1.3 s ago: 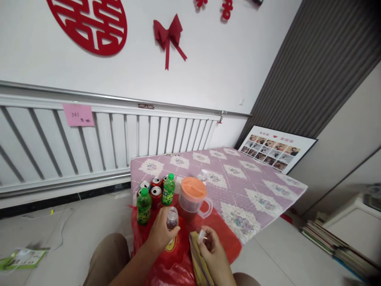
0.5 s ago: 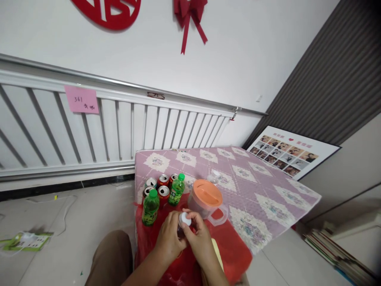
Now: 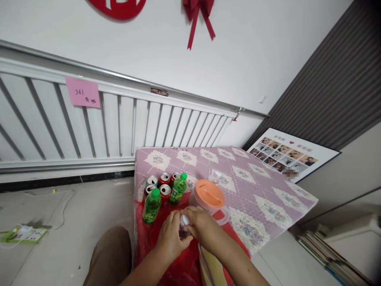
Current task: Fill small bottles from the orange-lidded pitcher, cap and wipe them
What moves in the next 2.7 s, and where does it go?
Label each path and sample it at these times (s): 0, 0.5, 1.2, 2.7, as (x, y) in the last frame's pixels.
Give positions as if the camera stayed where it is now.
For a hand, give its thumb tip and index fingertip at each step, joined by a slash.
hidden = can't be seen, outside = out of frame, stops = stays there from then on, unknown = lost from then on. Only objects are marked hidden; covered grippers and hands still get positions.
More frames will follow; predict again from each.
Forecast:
right hand: (189, 225)/(180, 223) (184, 224)/(183, 221) (185, 225)/(184, 216) (186, 231)/(195, 214)

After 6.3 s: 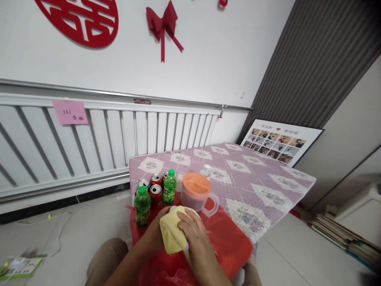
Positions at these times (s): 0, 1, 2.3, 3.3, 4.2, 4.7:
small clear bottle of dark drink: hidden (171, 230) hidden (165, 224) (167, 228) (167, 227)
folded yellow cloth: (177, 228) (186, 245) (183, 241) (174, 238) (179, 246) (182, 250)
left hand: (178, 229)/(178, 211) (172, 235)/(172, 208) unknown
right hand: (185, 237)/(175, 227) (188, 232)/(187, 226) (190, 248)/(182, 227) (186, 261)/(174, 225) unknown

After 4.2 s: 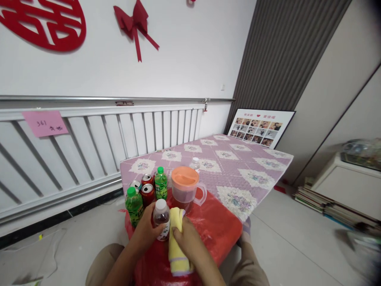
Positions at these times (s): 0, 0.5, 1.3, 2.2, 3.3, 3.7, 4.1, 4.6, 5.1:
folded yellow cloth: (173, 236) (177, 239) (169, 207) (166, 226) (174, 214) (175, 220) (169, 224) (173, 221) (163, 231)

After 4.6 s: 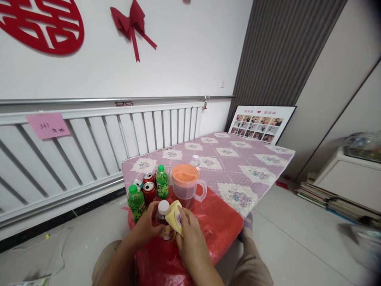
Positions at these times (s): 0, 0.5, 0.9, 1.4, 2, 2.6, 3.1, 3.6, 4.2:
small clear bottle of dark drink: (164, 222) (158, 217) (159, 218) (162, 220) (162, 220) (158, 216) (162, 224) (160, 217) (165, 220)
folded yellow cloth: (174, 217) (164, 227) (171, 220) (172, 203) (172, 217) (165, 223) (170, 219) (165, 230) (182, 229)
left hand: (163, 226)/(164, 204) (163, 216)/(159, 205) (167, 221)/(158, 204) (166, 220)/(158, 204) (165, 221)/(158, 204) (165, 218)/(161, 203) (163, 221)/(159, 200) (166, 222)/(162, 202) (164, 211)/(161, 194)
right hand: (182, 231)/(177, 207) (177, 245)/(165, 215) (180, 232)/(173, 208) (181, 216)/(173, 195) (176, 209)/(171, 193) (175, 238)/(165, 213) (180, 234)/(171, 208) (176, 246)/(163, 222) (186, 219)/(186, 201)

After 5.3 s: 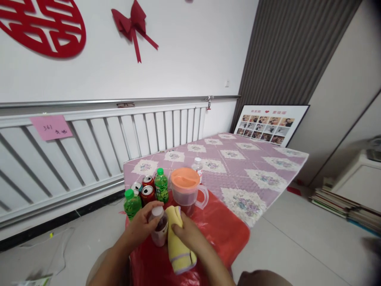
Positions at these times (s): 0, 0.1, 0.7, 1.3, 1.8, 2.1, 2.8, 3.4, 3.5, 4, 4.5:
white bottle cap: (157, 211) (156, 212) (153, 216) stops
folded yellow cloth: (178, 240) (178, 232) (176, 229) (175, 235) (173, 235) (174, 233) (177, 230) (177, 231) (178, 228) (177, 235) (176, 231)
left hand: (159, 217)/(163, 204) (159, 216)/(161, 203) (158, 220)/(154, 209) (157, 227)/(157, 209) (159, 225)/(155, 211) (158, 225)/(157, 209) (158, 226)/(153, 211) (159, 229)/(162, 210) (159, 228)/(162, 210) (159, 227)/(156, 210) (156, 228)/(159, 208)
right hand: (176, 226)/(170, 213) (173, 221)/(170, 204) (177, 230)/(175, 205) (177, 230)/(170, 212) stops

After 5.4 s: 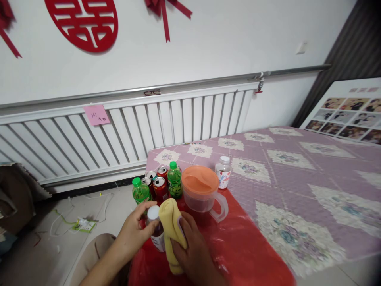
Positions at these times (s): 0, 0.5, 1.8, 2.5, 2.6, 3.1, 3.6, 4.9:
left hand: (157, 219)/(158, 204) (157, 221)/(154, 202) (159, 228)/(155, 202) (152, 233)/(168, 209) (153, 233)/(168, 207) (152, 234)/(165, 206) (155, 233)/(164, 206) (155, 233)/(159, 204)
right hand: (178, 239)/(173, 214) (178, 234)/(178, 211) (179, 231)/(179, 210) (181, 227)/(180, 207) (180, 226)/(180, 205) (179, 235)/(178, 213) (175, 250)/(171, 224) (177, 231)/(179, 209)

